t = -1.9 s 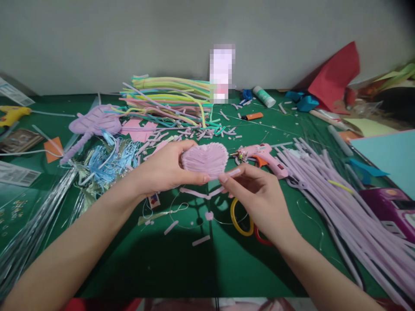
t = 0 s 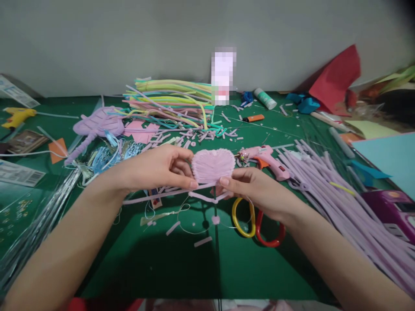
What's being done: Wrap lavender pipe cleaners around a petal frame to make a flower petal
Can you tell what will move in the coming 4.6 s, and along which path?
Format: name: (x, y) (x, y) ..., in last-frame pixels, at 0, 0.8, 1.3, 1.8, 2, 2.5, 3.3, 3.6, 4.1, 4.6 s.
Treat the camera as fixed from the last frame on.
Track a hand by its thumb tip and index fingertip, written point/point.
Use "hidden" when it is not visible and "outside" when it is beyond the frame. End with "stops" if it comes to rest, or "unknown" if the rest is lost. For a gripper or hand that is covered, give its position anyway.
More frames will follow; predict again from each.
lavender petal on wire frame: (213, 166) (222, 166) (227, 165) (224, 173) (221, 164) (217, 163) (224, 156) (228, 156) (218, 161) (211, 158)
long lavender pipe cleaner: (170, 193) (219, 148) (230, 134) (246, 168) (225, 190) (207, 189) (167, 163) (176, 169) (182, 167) (178, 167)
left hand: (197, 190)/(193, 180) (221, 127)/(223, 154) (246, 120)/(241, 139) (265, 132)/(236, 161) (236, 159)/(225, 167) (190, 188)/(190, 195) (131, 131)/(139, 132) (131, 158)/(139, 157) (209, 170)/(209, 176) (206, 172)/(202, 176)
right hand: (218, 181)/(216, 190) (212, 180)/(209, 187) (215, 178)/(211, 185) (214, 182)/(211, 188) (217, 182)/(213, 189) (220, 180)/(215, 188) (223, 171)/(222, 186) (227, 170)/(224, 183) (216, 177)/(214, 187) (218, 176)/(215, 182)

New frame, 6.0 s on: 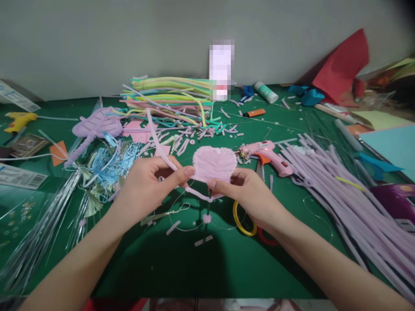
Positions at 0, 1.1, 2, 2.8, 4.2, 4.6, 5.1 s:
lavender petal on wire frame: (214, 163) (211, 166) (212, 165) (200, 159) (187, 162) stops
long lavender pipe cleaner: (163, 155) (133, 137) (217, 112) (184, 119) (173, 120) (183, 124) (178, 123)
scissors with yellow and red handles: (255, 213) (255, 213) (255, 213) (255, 213) (253, 213) (222, 214) (218, 210)
left hand: (195, 169)/(186, 186) (181, 190)/(188, 188) (200, 182)/(194, 186) (195, 171)/(196, 172) (179, 165)/(191, 166) (176, 163)/(189, 170) (174, 163)/(185, 169)
right hand: (205, 186)/(205, 182) (204, 183)/(204, 184) (207, 185)/(204, 182) (244, 176)/(246, 178) (247, 229)/(255, 198) (221, 225)/(231, 205) (215, 221)/(232, 209)

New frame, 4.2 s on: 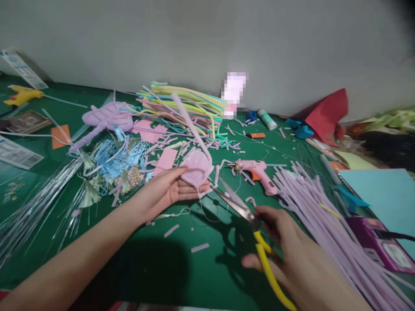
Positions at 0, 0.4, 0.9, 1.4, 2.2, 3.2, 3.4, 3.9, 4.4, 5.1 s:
lavender petal on wire frame: (197, 168) (198, 168) (197, 167) (196, 168) (188, 162) (202, 163) (200, 165) (202, 167) (203, 167) (208, 162)
long lavender pipe cleaner: (192, 128) (202, 133) (197, 132) (233, 167) (207, 228) (254, 235) (240, 231) (235, 232) stops
scissors with yellow and red handles: (254, 225) (230, 221) (226, 217) (226, 218) (258, 220) (262, 247) stops
left hand: (188, 169)/(200, 172) (187, 167)/(199, 176) (185, 167)/(195, 174) (185, 165)/(199, 175) (182, 160)/(182, 170) (214, 191)/(209, 190) (214, 192)/(210, 196) (212, 195)/(209, 199) (213, 200)/(210, 201) (211, 191)/(206, 193)
right hand: (245, 240)/(255, 212) (224, 232)/(234, 215) (219, 228)/(233, 219) (220, 226)/(230, 219) (262, 219)/(265, 209) (218, 179)/(218, 183) (216, 181)/(218, 182) (219, 176)/(219, 182) (221, 178)/(223, 179) (218, 183)/(221, 188)

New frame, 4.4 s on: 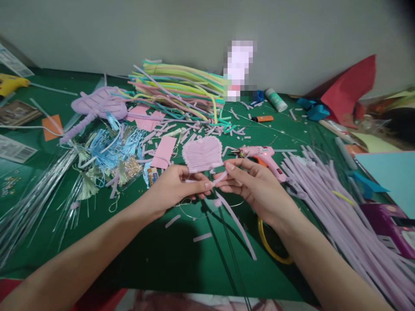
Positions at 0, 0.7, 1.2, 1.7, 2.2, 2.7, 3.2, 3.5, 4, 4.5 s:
lavender petal on wire frame: (203, 155) (208, 149) (221, 153) (221, 152) (222, 155) (222, 153) (223, 149) (227, 146) stops
long lavender pipe cleaner: (238, 223) (238, 220) (230, 236) (228, 233) (229, 237) (229, 236) (252, 223) (250, 221) (251, 223) (251, 219)
left hand: (214, 189)/(211, 190) (212, 180)/(207, 182) (213, 176)/(204, 183) (209, 172)/(202, 182) (209, 172)/(203, 181) (209, 173)/(204, 181) (225, 197)/(221, 202) (223, 195)/(220, 198) stops
right hand: (223, 165)/(225, 167) (220, 171)/(223, 176) (222, 170)/(218, 175) (217, 183)/(216, 176) (216, 185)/(214, 176) (216, 184)/(214, 175) (217, 182)/(218, 170) (217, 182)/(220, 170) (218, 182)/(220, 179) (218, 181)/(217, 179)

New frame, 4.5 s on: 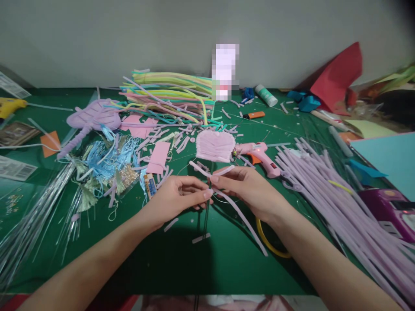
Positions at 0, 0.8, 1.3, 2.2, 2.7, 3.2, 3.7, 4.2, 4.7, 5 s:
lavender petal on wire frame: (215, 146) (211, 148) (209, 148) (207, 153) (211, 155) (208, 145) (214, 143) (215, 140) (210, 143) (215, 147)
long lavender pipe cleaner: (244, 217) (244, 222) (242, 223) (246, 223) (243, 225) (242, 216) (236, 213) (223, 210) (222, 215) (225, 219)
left hand: (215, 194)/(213, 197) (209, 189)/(205, 180) (205, 184)/(199, 182) (195, 175)/(188, 187) (196, 170)/(193, 175) (202, 180)/(200, 178) (205, 181)/(203, 181) (199, 175)/(196, 178) (199, 172)/(195, 176) (202, 173)/(199, 179)
right hand: (209, 182)/(210, 180) (209, 187)/(209, 189) (207, 189)/(207, 194) (204, 190)/(207, 194) (202, 192)/(204, 193) (218, 165)/(215, 170) (220, 163)/(217, 168) (216, 167)/(212, 171) (209, 180)/(221, 173) (226, 164)/(230, 167)

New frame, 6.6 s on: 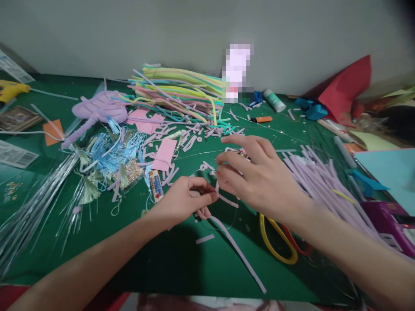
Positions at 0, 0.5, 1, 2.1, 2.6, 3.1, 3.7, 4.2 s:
lavender petal on wire frame: (240, 173) (238, 190) (233, 159) (211, 142) (209, 143) (216, 149) (212, 153) (214, 154)
long lavender pipe cleaner: (239, 251) (240, 254) (235, 226) (197, 178) (198, 203) (202, 206) (210, 211) (204, 211)
left hand: (224, 197)/(217, 200) (222, 198)/(216, 202) (216, 181)/(211, 180) (194, 160)/(176, 134) (212, 185)/(211, 169) (214, 185)/(215, 176) (224, 189)/(218, 190) (223, 195)/(218, 195)
right hand: (223, 169)/(221, 177) (221, 169)/(217, 176) (258, 151)/(255, 133) (227, 179)/(224, 168) (232, 182)/(233, 162) (224, 186)/(224, 183) (223, 187)/(222, 189) (220, 189)/(222, 193)

